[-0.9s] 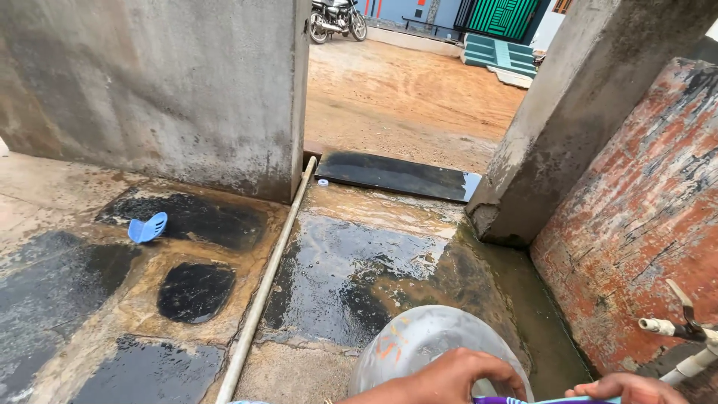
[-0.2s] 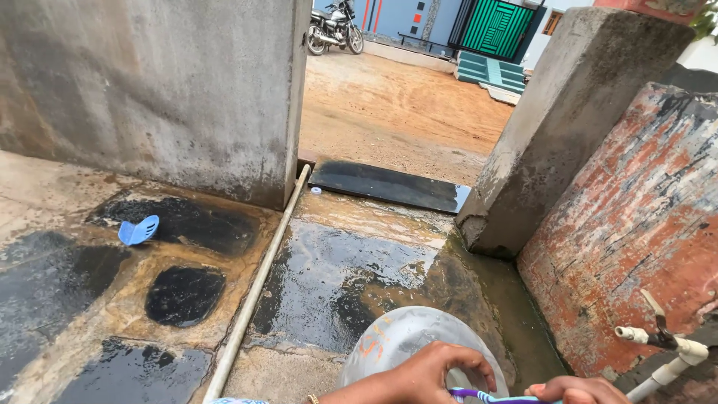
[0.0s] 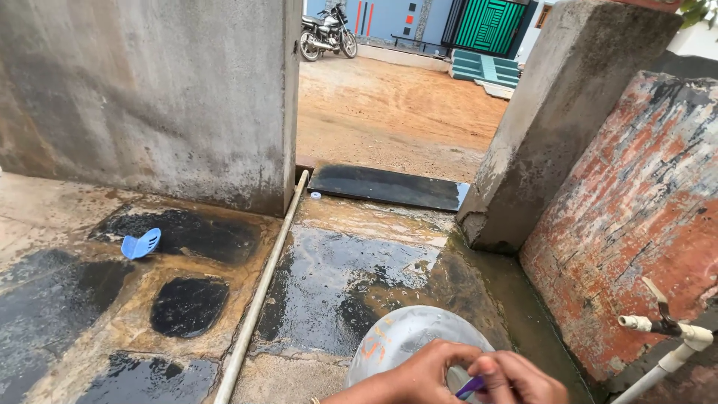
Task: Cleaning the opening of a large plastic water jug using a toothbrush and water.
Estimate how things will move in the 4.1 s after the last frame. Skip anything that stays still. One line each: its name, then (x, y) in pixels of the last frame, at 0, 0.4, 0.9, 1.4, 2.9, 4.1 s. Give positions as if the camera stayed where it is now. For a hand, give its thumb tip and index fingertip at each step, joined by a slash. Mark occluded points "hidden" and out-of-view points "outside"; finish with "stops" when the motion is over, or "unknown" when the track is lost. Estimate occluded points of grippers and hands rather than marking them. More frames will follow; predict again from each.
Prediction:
large translucent plastic water jug: (417, 348) (419, 350) (431, 354) (432, 360) (457, 366) (432, 360)
purple and teal toothbrush: (471, 386) (482, 386) outside (472, 401) (493, 403) (478, 401)
left hand: outside/(468, 378) outside/(477, 384) outside/(490, 402) outside/(488, 398) outside/(490, 376) outside/(500, 391)
right hand: (480, 353)/(480, 363) (513, 360)/(505, 365) (567, 378)/(544, 384) (484, 377)/(481, 384) (504, 366)/(498, 383) (494, 376)/(492, 380)

